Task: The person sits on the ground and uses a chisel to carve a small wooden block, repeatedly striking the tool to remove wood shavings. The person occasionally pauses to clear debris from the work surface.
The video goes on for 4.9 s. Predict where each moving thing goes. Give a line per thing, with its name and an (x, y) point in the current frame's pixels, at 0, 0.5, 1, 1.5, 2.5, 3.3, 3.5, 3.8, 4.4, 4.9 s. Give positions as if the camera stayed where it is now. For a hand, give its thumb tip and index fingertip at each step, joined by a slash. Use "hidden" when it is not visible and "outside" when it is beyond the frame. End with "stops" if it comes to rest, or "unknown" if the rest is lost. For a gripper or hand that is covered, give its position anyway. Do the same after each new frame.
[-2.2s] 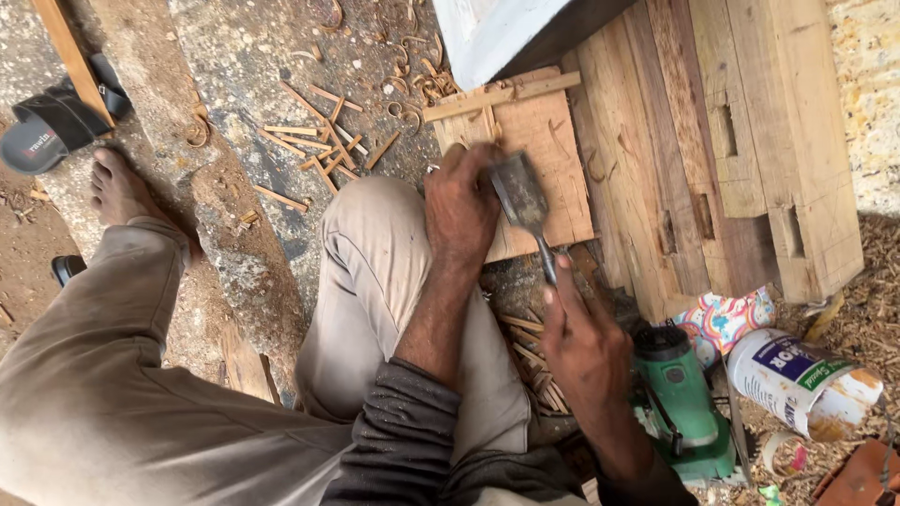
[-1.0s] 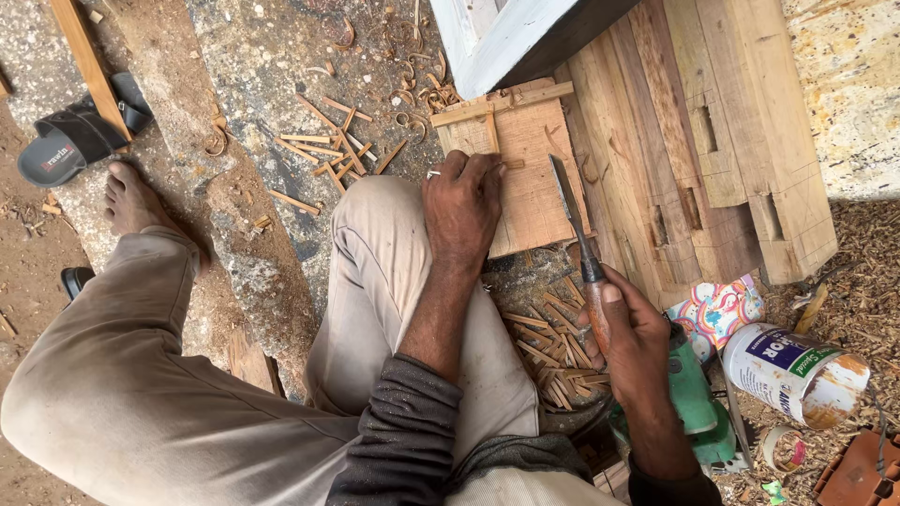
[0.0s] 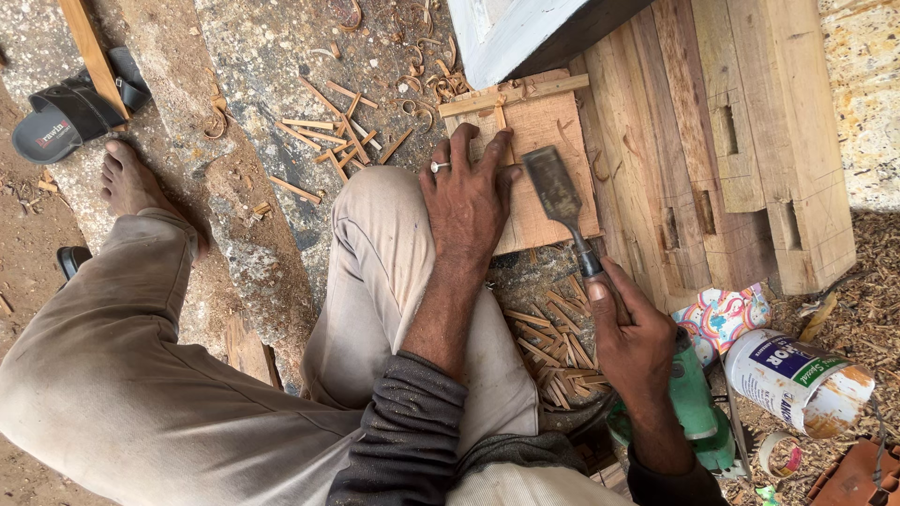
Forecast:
wide wood chisel: (584, 253) (564, 251) (536, 206) (534, 200) (585, 255) (569, 255) (559, 243) (542, 221) (526, 201) (597, 237)
left hand: (516, 172)/(504, 134) (500, 168)/(508, 139) (499, 162)/(514, 144) (497, 167)/(520, 143) (511, 162)/(496, 143) (495, 177)/(505, 140) (496, 167)/(509, 149) (491, 164)/(508, 146) (485, 174)/(491, 133) (510, 164)/(500, 165)
right hand: (595, 289)/(608, 259) (573, 291)/(585, 256) (537, 241)/(556, 200) (534, 240)/(551, 202) (596, 293)/(601, 262) (580, 294)/(589, 259) (569, 280)/(580, 243) (548, 257)/(560, 225) (529, 238)/(543, 203) (611, 269)/(608, 239)

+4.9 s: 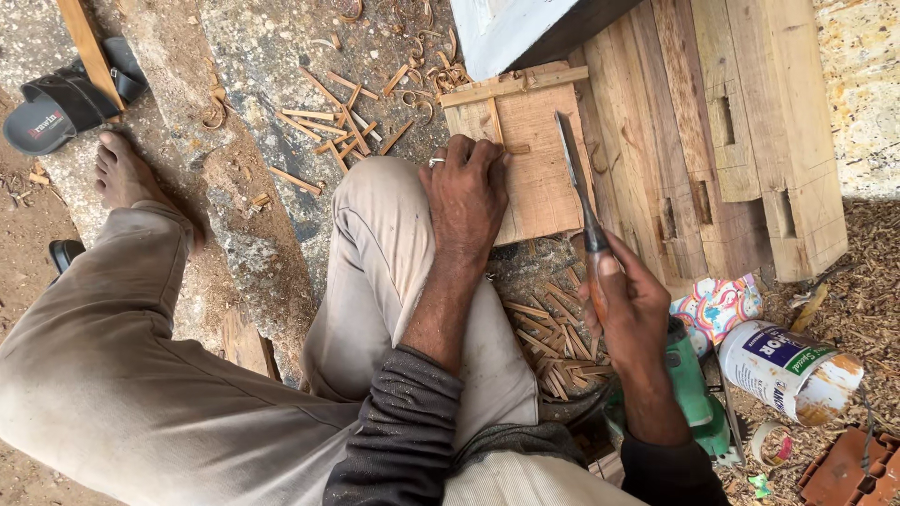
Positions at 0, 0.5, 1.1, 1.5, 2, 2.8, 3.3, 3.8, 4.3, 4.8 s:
wide wood chisel: (592, 229) (575, 252) (546, 235) (524, 190) (529, 199) (605, 244) (568, 245) (561, 245) (562, 245) (549, 241)
small wooden peg: (495, 124) (492, 121) (493, 116) (491, 109) (488, 99) (495, 128) (491, 118) stops
left hand: (506, 156)/(496, 158) (500, 163)/(498, 130) (487, 160)/(504, 135) (480, 162)/(503, 124) (485, 164)/(506, 133) (507, 161)/(496, 161) (485, 161)/(494, 127) (479, 167)/(493, 129) (493, 171)/(493, 128) (491, 162)/(509, 147)
right hand: (606, 260)/(603, 231) (586, 287)/(599, 257) (550, 273)/(560, 237) (527, 227)/(543, 186) (530, 234)/(545, 191) (603, 292)/(601, 262) (568, 289)/(587, 249) (579, 289)/(586, 248) (578, 288)/(583, 243) (558, 285)/(569, 244)

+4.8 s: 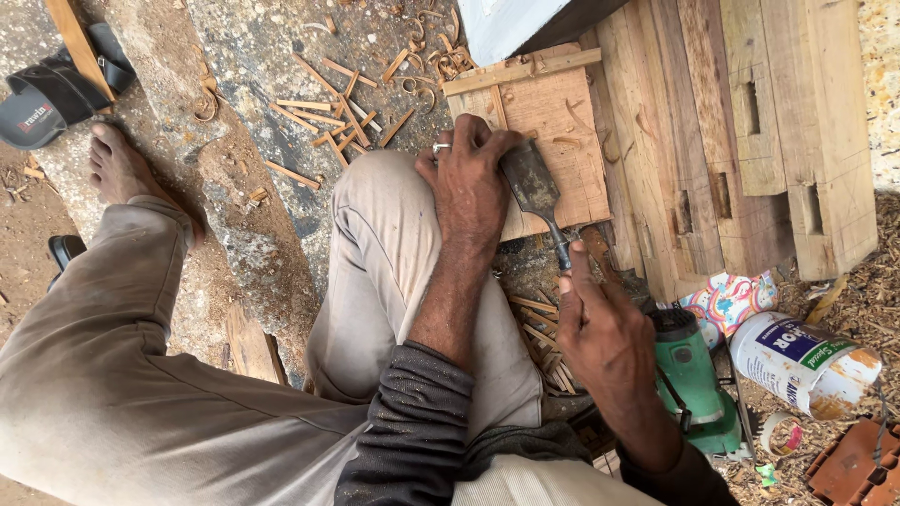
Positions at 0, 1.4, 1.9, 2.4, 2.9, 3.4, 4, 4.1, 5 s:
wide wood chisel: (558, 242) (599, 206) (572, 260) (546, 236) (532, 193) (608, 221) (583, 256) (579, 252) (545, 241)
left hand: (497, 157)/(516, 141) (503, 156)/(508, 139) (489, 165)/(510, 130) (487, 162)/(515, 132) (490, 165)/(516, 124) (507, 157)/(504, 144) (497, 157)/(506, 120) (498, 162)/(504, 122) (485, 162)/(510, 137)
right hand: (568, 288)/(580, 245) (611, 244)/(615, 207) (585, 303)/(600, 271) (543, 279)/(562, 238) (537, 236)/(553, 196) (631, 255)/(607, 234) (590, 293)/(602, 254) (586, 292)/(598, 256) (546, 282)/(564, 244)

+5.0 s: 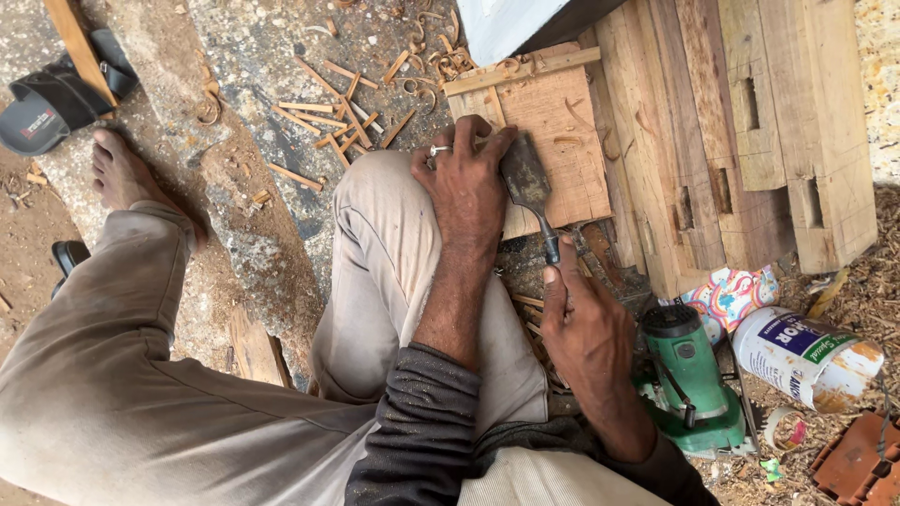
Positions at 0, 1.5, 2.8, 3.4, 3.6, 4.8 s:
wide wood chisel: (548, 236) (577, 244) (530, 188) (589, 240) (573, 250) (590, 213)
left hand: (487, 158)/(512, 132) (503, 159)/(501, 119) (486, 162)/(506, 122) (505, 158)/(497, 128) (490, 157)/(498, 124) (498, 148)/(491, 129)
right hand: (549, 277)/(567, 238) (586, 283)/(598, 247) (534, 226)/(549, 187) (598, 276)/(610, 240) (581, 287)/(593, 251) (615, 241)/(571, 232)

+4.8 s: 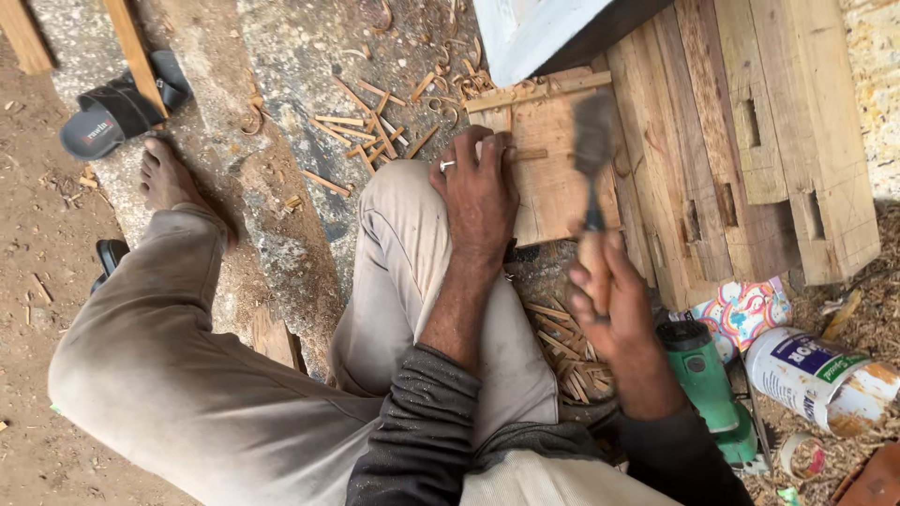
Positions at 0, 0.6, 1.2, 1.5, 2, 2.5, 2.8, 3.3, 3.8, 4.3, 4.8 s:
wide wood chisel: (593, 214) (468, 361) (511, 435) (496, 456) (484, 433) (490, 429) (493, 422) (498, 419) (494, 410) (495, 392) (496, 388)
small wooden peg: hidden hidden hidden hidden hidden hidden hidden hidden (642, 313) (532, 165) (508, 148)
left hand: (508, 152)/(502, 135) (319, 156)/(296, 149) (527, 217)/(529, 207) (534, 338)/(586, 293) (546, 321)/(600, 298) (560, 333)/(600, 322) (565, 339)/(607, 319) (584, 358)/(588, 336) (632, 315)/(643, 312) (500, 167)/(528, 157) (475, 144)/(513, 113)
right hand: (618, 239)/(576, 232) (478, 407)/(487, 382) (509, 463)/(512, 425) (509, 481)/(506, 444) (503, 467)/(494, 427) (505, 455)/(498, 420) (509, 454)/(500, 420) (511, 449)/(503, 414) (509, 447)/(500, 419) (505, 433)/(493, 399) (506, 428)/(492, 402)

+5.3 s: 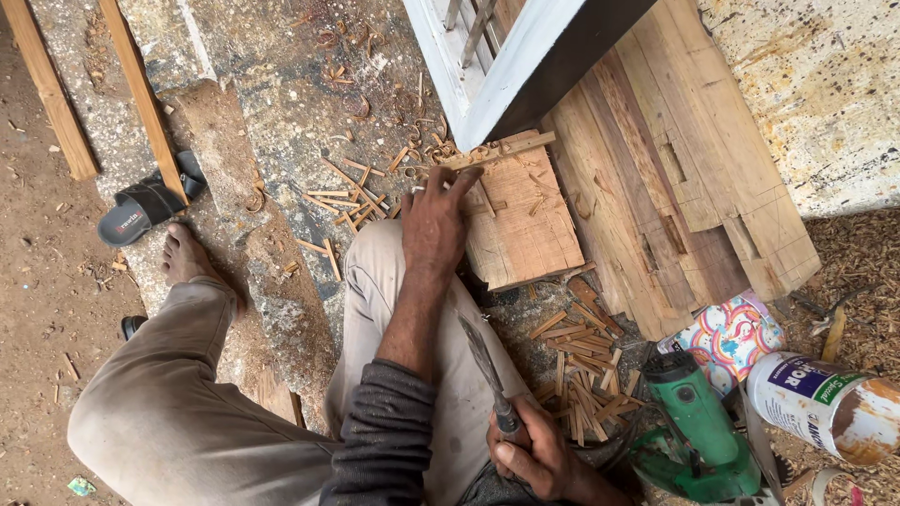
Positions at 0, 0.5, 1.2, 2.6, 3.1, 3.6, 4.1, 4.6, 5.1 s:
wide wood chisel: (502, 403) (502, 401) (504, 399) (554, 293) (550, 297) (547, 291) (545, 295) (547, 296) (539, 291)
small wooden peg: (485, 198) (486, 186) stops
left hand: (456, 201)/(479, 170) (458, 189)/(461, 178) (469, 216)/(473, 199) (493, 221)/(481, 193) (475, 221)/(477, 190) (474, 222)/(480, 191) (474, 220)/(481, 192) (480, 216)/(481, 192) (480, 216)/(490, 203)
right hand: (505, 444)/(493, 429) (505, 437)/(493, 420) (505, 436)/(492, 419) (548, 336)/(565, 291) (555, 338)/(568, 295) (557, 331)/(566, 293) (556, 329)/(564, 299) (556, 335)/(564, 303) (545, 333)/(553, 297)

